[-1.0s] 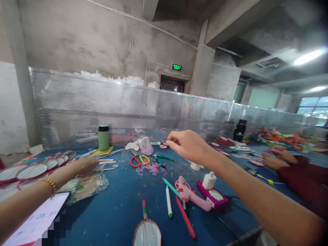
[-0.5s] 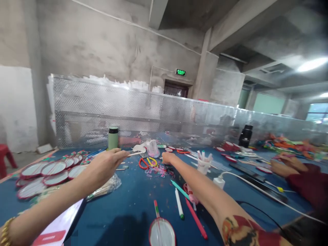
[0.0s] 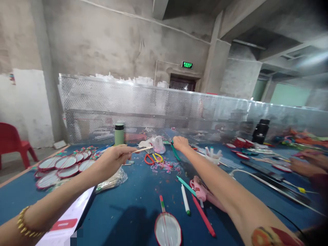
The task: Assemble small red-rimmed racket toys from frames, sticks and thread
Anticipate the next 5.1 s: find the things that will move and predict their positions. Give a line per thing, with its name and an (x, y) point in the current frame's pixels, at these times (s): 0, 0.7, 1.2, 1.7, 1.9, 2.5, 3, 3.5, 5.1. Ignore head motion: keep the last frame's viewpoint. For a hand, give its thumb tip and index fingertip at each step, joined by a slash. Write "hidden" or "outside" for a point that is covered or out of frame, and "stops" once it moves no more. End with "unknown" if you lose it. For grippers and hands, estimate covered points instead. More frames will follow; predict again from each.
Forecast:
green-handled cutting pliers: (174, 150) (158, 127) (192, 131) (173, 156) (169, 162) (162, 168) (162, 172) (160, 175) (156, 170)
thin wooden stick: (141, 150) (150, 130) (177, 130) (142, 164) (140, 154) (148, 155) (148, 164) (147, 167) (147, 158)
left hand: (130, 152)/(137, 155) (144, 143)/(139, 155) (172, 151)/(175, 155) (152, 161)/(151, 168) (140, 161)/(140, 166) (143, 164)/(149, 159) (142, 172)/(150, 174) (142, 175)/(149, 175) (143, 161)/(144, 167)
right hand: (170, 142)/(173, 140) (152, 131)/(152, 139) (176, 143)/(163, 140) unknown

